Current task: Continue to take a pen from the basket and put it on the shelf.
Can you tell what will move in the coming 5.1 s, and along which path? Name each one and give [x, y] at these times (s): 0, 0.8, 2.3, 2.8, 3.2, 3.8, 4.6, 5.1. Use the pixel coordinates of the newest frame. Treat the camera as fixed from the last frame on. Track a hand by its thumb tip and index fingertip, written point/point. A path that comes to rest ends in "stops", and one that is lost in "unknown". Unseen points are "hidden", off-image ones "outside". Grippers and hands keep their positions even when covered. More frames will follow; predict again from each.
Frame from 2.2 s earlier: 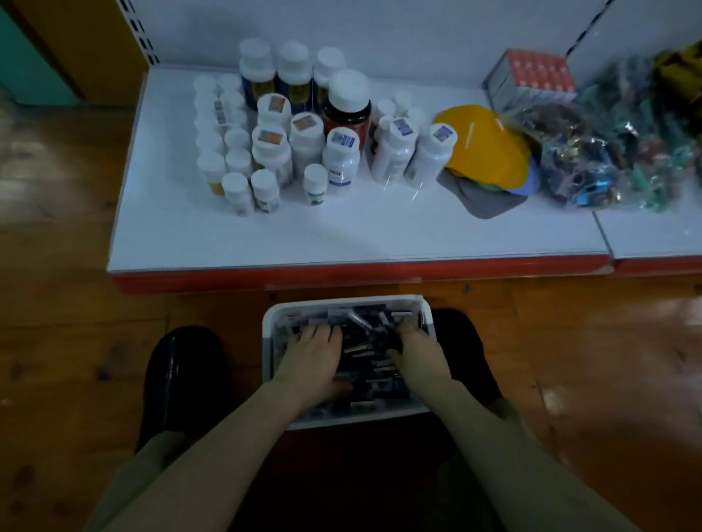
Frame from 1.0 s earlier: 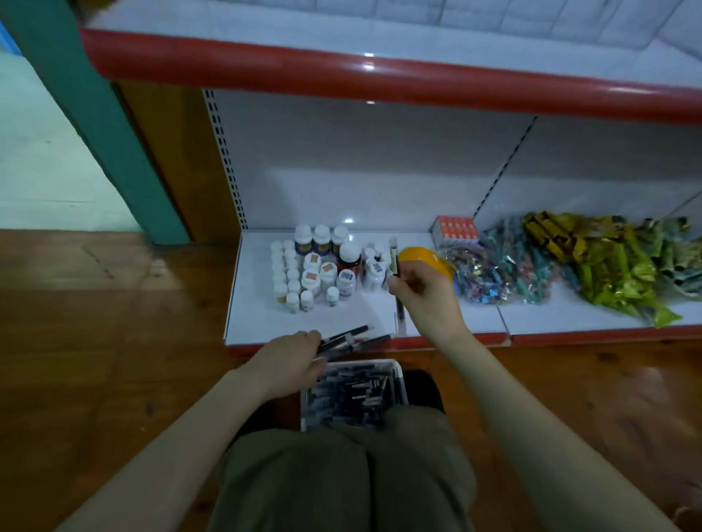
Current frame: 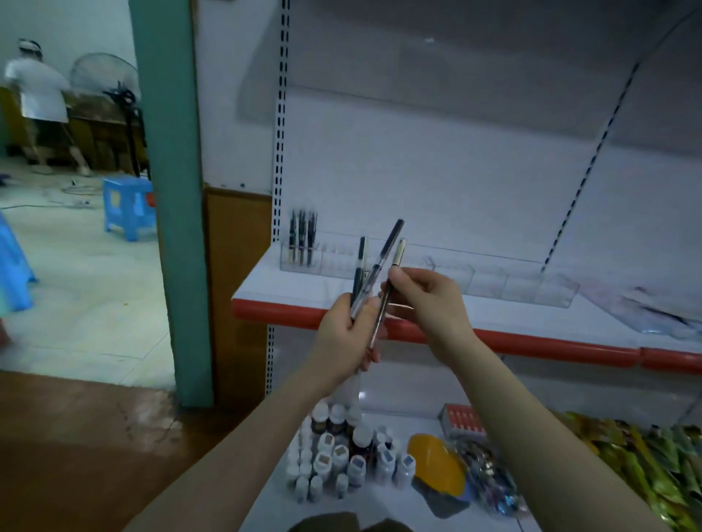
bunch of black pens: [365, 280] [303, 226] [284, 221] [301, 224] [316, 228] [297, 220] [285, 224] [281, 226]
black gel pen: [386, 294] [358, 225] [322, 236] [320, 227] hidden hidden hidden hidden
black gel pen: hidden hidden hidden [306, 199] [329, 204] [329, 209] [327, 218] [323, 228]
left hand: [376, 295]/[377, 312] [311, 238]/[312, 252] [294, 228]/[295, 232] [310, 232]/[310, 231] [332, 241]/[319, 223] [316, 223]/[317, 229] [299, 227]/[299, 223] [297, 230]/[294, 223]
right hand: [392, 267]/[383, 277] [358, 220]/[358, 216] [322, 226]/[325, 225] [324, 189]/[323, 204] [327, 192]/[327, 203] [333, 223]/[331, 201] [331, 202]/[334, 198] [326, 209]/[328, 206]

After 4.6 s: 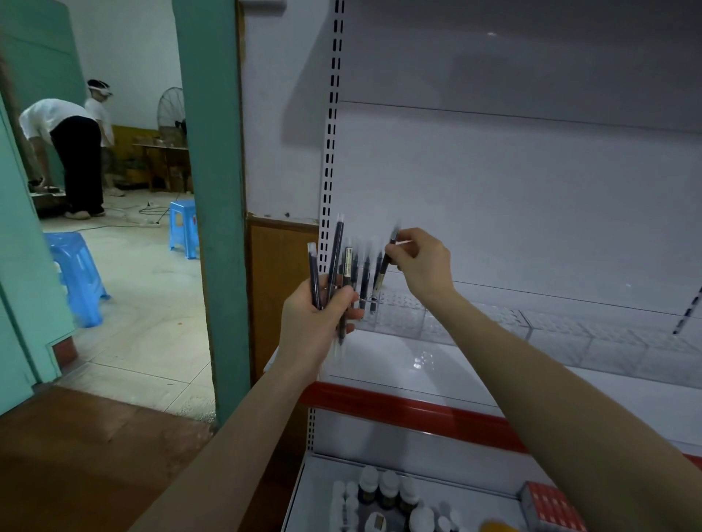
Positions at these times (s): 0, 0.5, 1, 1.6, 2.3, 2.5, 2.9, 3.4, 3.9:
bunch of black pens: [331, 280] [327, 282] [327, 286] [352, 290] [347, 285] [334, 284] [320, 299] [326, 312] [320, 311]
black gel pen: [385, 263] [379, 273] [377, 282] hidden hidden hidden hidden hidden hidden
black gel pen: [346, 294] [343, 300] [342, 307] [375, 305] [373, 300] [400, 263] [387, 262] [382, 269] [376, 279]
black gel pen: hidden hidden hidden hidden hidden [350, 267] [335, 302] [344, 325] [339, 322]
black gel pen: hidden hidden hidden hidden hidden [319, 311] [306, 316] [313, 325] [304, 318]
left hand: [349, 284]/[350, 279] [347, 287]/[344, 278] [348, 296]/[342, 280] [378, 303]/[373, 286] [364, 284]/[370, 285] [344, 290]/[351, 285] [350, 308]/[328, 273] [343, 302]/[330, 278] [337, 303]/[321, 278]
right hand: [391, 243]/[394, 236] [383, 250]/[386, 245] [377, 272]/[381, 266] [378, 265]/[381, 259] [384, 285]/[379, 276] [401, 257]/[399, 247] [394, 244]/[395, 236] [387, 248]/[388, 245] [379, 260]/[384, 258]

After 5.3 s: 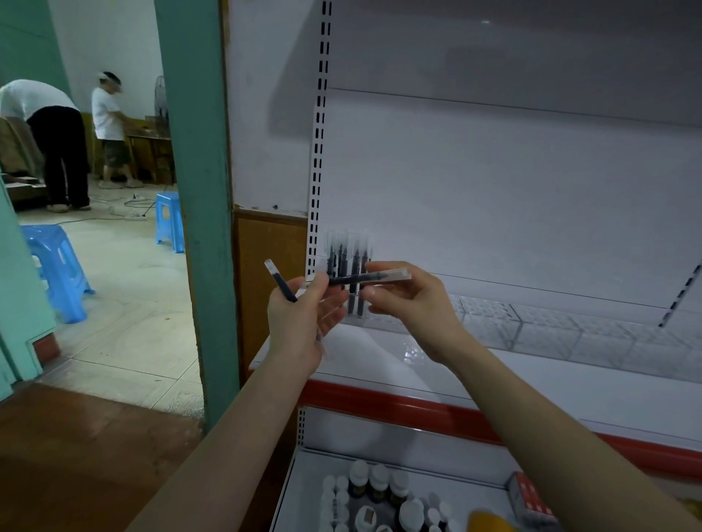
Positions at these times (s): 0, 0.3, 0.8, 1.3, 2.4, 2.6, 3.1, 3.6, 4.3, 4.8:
black gel pen: [356, 280] [379, 264] [399, 247] [383, 261] [381, 269] [381, 269] hidden hidden hidden hidden
black gel pen: [290, 296] [308, 284] [335, 302] [350, 301] [382, 272] [387, 276] [385, 253] [378, 276] [377, 286] hidden
left hand: [323, 271]/[310, 270] [318, 263]/[333, 275] [338, 268]/[340, 256] [339, 275]/[337, 261] [369, 278]/[358, 281] [378, 292]/[367, 292] [382, 347]/[367, 354] [383, 348]/[365, 361] [381, 343]/[362, 358] outside
right hand: [364, 293]/[365, 272] [394, 256]/[394, 250] [403, 229]/[412, 220] [389, 240]/[387, 240] [408, 267]/[400, 270] [404, 263]/[393, 268] [394, 232]/[395, 229] [382, 259]/[385, 257] [422, 288]/[420, 281] outside

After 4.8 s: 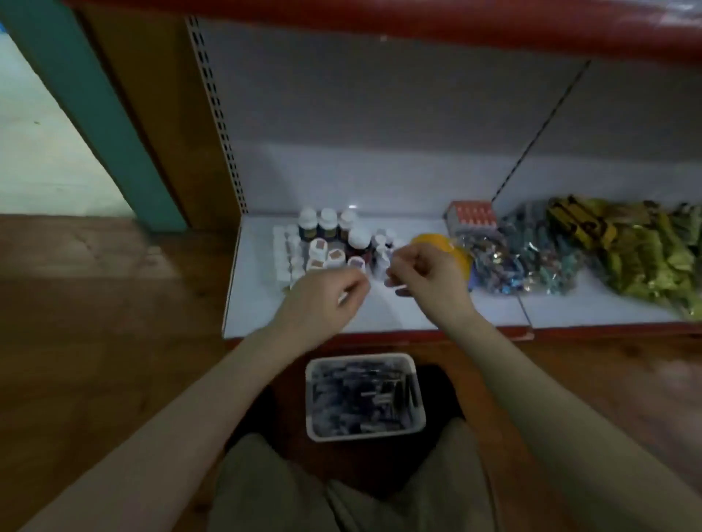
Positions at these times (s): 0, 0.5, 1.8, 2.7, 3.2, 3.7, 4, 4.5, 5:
bunch of black pens: hidden hidden [373, 363] [415, 220] outside outside outside outside outside
black gel pen: hidden hidden hidden [456, 249] outside outside outside outside outside
left hand: [370, 280]/[365, 290] [365, 399]/[359, 367] [364, 375]/[358, 375] [424, 249]/[421, 254] outside outside outside outside outside
right hand: [395, 258]/[393, 260] [393, 370]/[391, 374] [397, 389]/[398, 396] [475, 229]/[470, 242] outside outside outside outside outside

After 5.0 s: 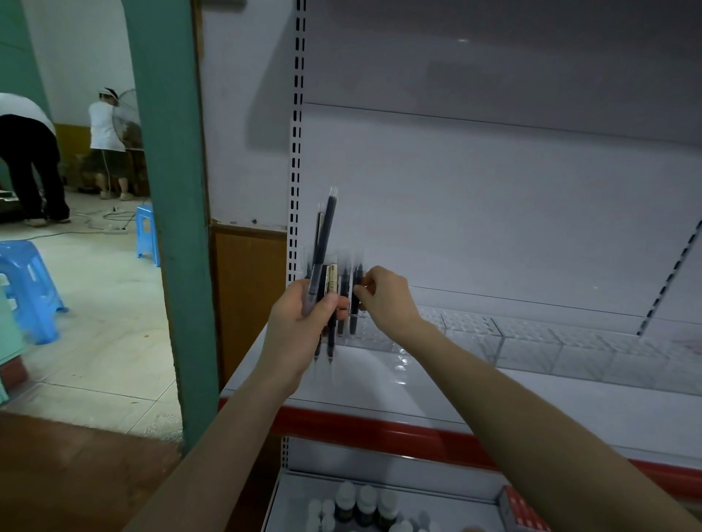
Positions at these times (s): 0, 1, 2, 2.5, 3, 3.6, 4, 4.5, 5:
bunch of black pens: [322, 276] [329, 270] [312, 267] [323, 263] [323, 267] [304, 247] [301, 249] [306, 263] [318, 264]
black gel pen: hidden [368, 313] [404, 251] [374, 276] [368, 291] [371, 297] [371, 297] [371, 297] hidden
black gel pen: hidden hidden [323, 303] [334, 297] [336, 301] [350, 288] [382, 276] [398, 269] [376, 274]
left hand: [333, 289]/[337, 282] [354, 284]/[356, 277] [325, 280]/[330, 276] [333, 275]/[337, 265] [333, 277]/[339, 269] [336, 267]/[335, 258] [330, 274]/[332, 269] [325, 277]/[327, 293] [322, 278]/[334, 289]
right hand: [358, 283]/[363, 287] [366, 358]/[373, 351] [410, 239]/[411, 235] [379, 263]/[378, 260] [369, 282]/[373, 277] [370, 326]/[367, 317] [415, 276]/[417, 275] [426, 241]/[425, 240] [385, 239]/[381, 243]

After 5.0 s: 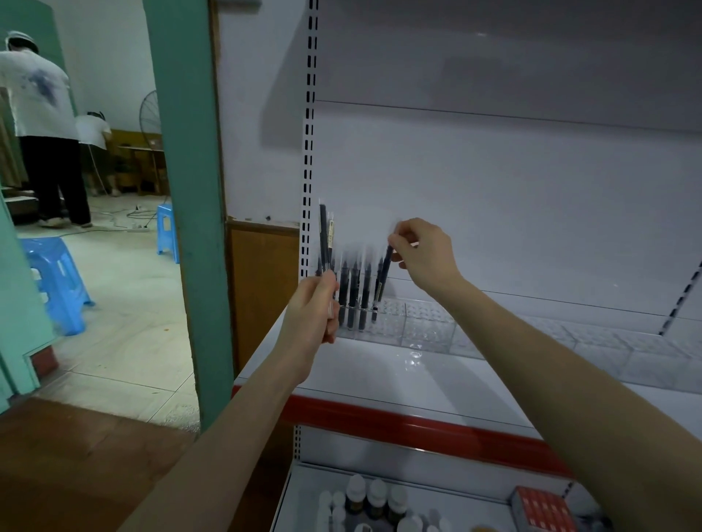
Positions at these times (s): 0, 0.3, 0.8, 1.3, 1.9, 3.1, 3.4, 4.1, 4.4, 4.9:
black gel pen: [385, 269] [379, 282] [378, 289] [381, 293] [381, 293] hidden hidden hidden hidden hidden
black gel pen: hidden hidden hidden [375, 263] [408, 245] [378, 293] stops
black gel pen: hidden hidden hidden [356, 262] [340, 266] [337, 294] [340, 289] [411, 278] [421, 272] [396, 266]
left hand: [332, 271]/[343, 283] [336, 274]/[339, 295] [348, 281]/[345, 289] [365, 277]/[367, 288] [337, 281]/[344, 275] [341, 293]/[338, 277] [347, 289]/[311, 235] [382, 296]/[371, 291] [393, 345]/[386, 330] [389, 358]/[380, 353]
right hand: [395, 234]/[391, 238] [381, 253]/[380, 258] [380, 264]/[384, 265] [380, 269]/[375, 255] [412, 241]/[408, 234] [379, 289]/[382, 287] [385, 278]/[382, 283] [442, 262]/[439, 263] [436, 252]/[436, 253] [403, 245]/[405, 239]

